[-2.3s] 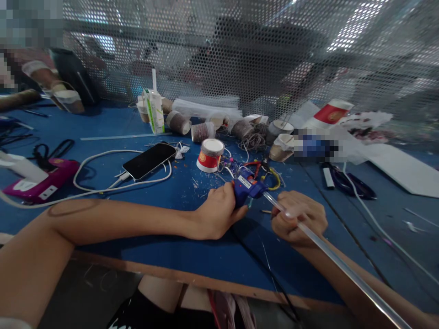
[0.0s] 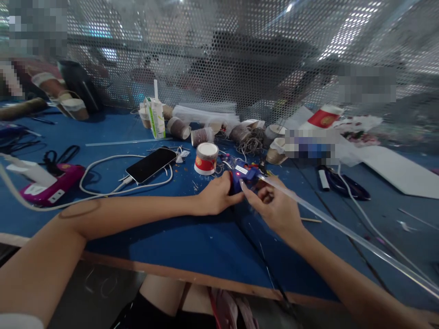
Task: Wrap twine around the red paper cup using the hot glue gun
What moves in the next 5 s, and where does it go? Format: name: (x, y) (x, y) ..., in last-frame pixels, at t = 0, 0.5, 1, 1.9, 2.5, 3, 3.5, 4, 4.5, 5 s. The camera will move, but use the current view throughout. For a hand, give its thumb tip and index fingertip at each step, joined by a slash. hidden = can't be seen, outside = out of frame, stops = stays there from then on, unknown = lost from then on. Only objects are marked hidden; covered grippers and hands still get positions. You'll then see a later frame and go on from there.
red paper cup wrapped with twine: (206, 159) (206, 159) (207, 155) (213, 166) (214, 167) (216, 168) (217, 167) (218, 168) (218, 173) (217, 175)
blue hot glue gun: (244, 175) (267, 167) (252, 171) (243, 181) stops
long translucent glue stick: (340, 226) (334, 255) (224, 240) (219, 254) stops
left hand: (246, 197)/(235, 186) (241, 189)/(237, 163) (210, 169)/(201, 140) (218, 180)/(217, 159) (217, 180)/(218, 161) (215, 182)/(220, 164) (212, 181)/(222, 164) (209, 181)/(221, 167) (207, 184)/(225, 172) (205, 186)/(224, 176)
right hand: (241, 186)/(255, 189) (252, 170)/(261, 175) (257, 177)/(255, 172) (231, 191)/(232, 189) (269, 168)/(260, 180) (257, 169)/(250, 181) (269, 168)/(259, 183) (269, 166)/(256, 180) (265, 169)/(253, 186) (280, 170)/(261, 188)

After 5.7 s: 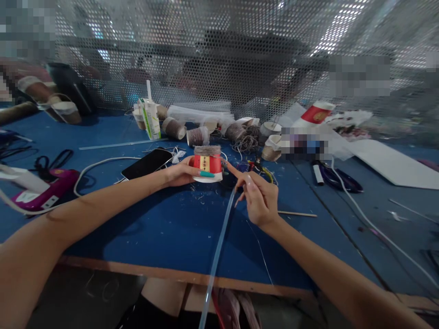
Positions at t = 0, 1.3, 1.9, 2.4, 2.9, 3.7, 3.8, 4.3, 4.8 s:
blue hot glue gun: (246, 171) (262, 162) (267, 161) (274, 161) (273, 162) (263, 175) (261, 179) (252, 179) (251, 179)
long translucent glue stick: (217, 253) (242, 242) (279, 243) (342, 244) (365, 244) (381, 241) (378, 243) (367, 240) (366, 241)
right hand: (246, 176)/(237, 191) (259, 170)/(259, 159) unknown

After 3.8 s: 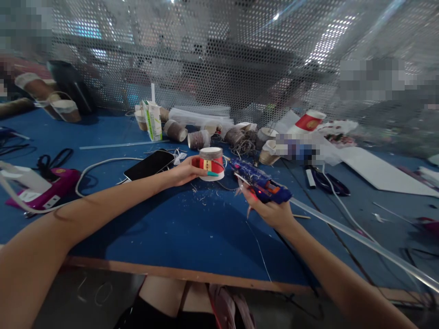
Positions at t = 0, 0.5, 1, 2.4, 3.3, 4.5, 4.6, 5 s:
blue hot glue gun: (261, 182) (251, 182) (250, 182) (255, 181) (258, 171) (247, 176) stops
long translucent glue stick: (365, 240) (355, 238) (354, 239) (357, 239) (332, 241) (209, 250) stops
left hand: (210, 175)/(210, 160) (210, 176)/(210, 161) (210, 178)/(213, 162) (208, 179)/(214, 160) (206, 179)/(211, 163) (204, 175)/(215, 166) (202, 177)/(216, 169) (196, 159)/(211, 164)
right hand: (238, 185)/(239, 187) (235, 186)/(236, 191) (235, 186)/(239, 193) (240, 188)/(242, 190) (245, 175)/(250, 181) (233, 180)/(232, 172) (241, 176)/(242, 167) (268, 173)/(270, 167)

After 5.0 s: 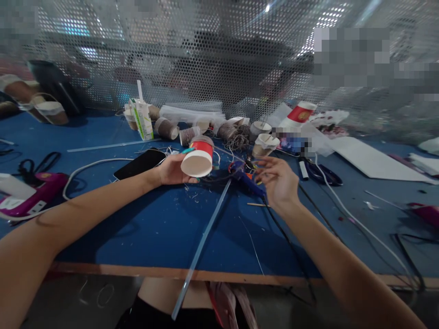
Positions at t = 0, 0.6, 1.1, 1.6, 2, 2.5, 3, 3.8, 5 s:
red paper cup wrapped with twine: (200, 157) (203, 163) (207, 169) (208, 170) (209, 170) (204, 165) (205, 169) (204, 167) (194, 149)
left hand: (187, 156)/(204, 161) (200, 173)/(207, 160) (202, 181)/(210, 164) (205, 185)/(210, 169) (204, 182)/(206, 171) (199, 172)/(212, 166) (203, 185)/(212, 169) (200, 179)/(210, 166) (198, 168)/(200, 149)
right hand: (260, 167)/(262, 160) (281, 164)/(264, 164) (248, 168)/(242, 179) (234, 186)/(232, 193) (244, 174)/(243, 187) (244, 172)/(240, 187) (229, 189)/(225, 196) (267, 161)/(262, 169) (247, 188)/(247, 175)

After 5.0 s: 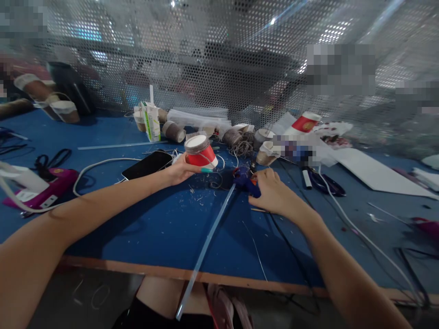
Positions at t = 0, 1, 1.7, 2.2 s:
red paper cup wrapped with twine: (200, 153) (201, 150) (207, 161) (207, 162)
blue hot glue gun: (246, 180) (272, 171) (257, 173) (249, 182)
long translucent glue stick: (204, 249) (315, 254) (325, 253) (354, 253)
left hand: (204, 171)/(206, 153) (204, 166)/(206, 154) (207, 175)/(211, 160) (210, 175)/(212, 161)
right hand: (250, 194)/(251, 181) (256, 172)/(257, 178) (242, 172)/(247, 183) (237, 186)/(236, 188)

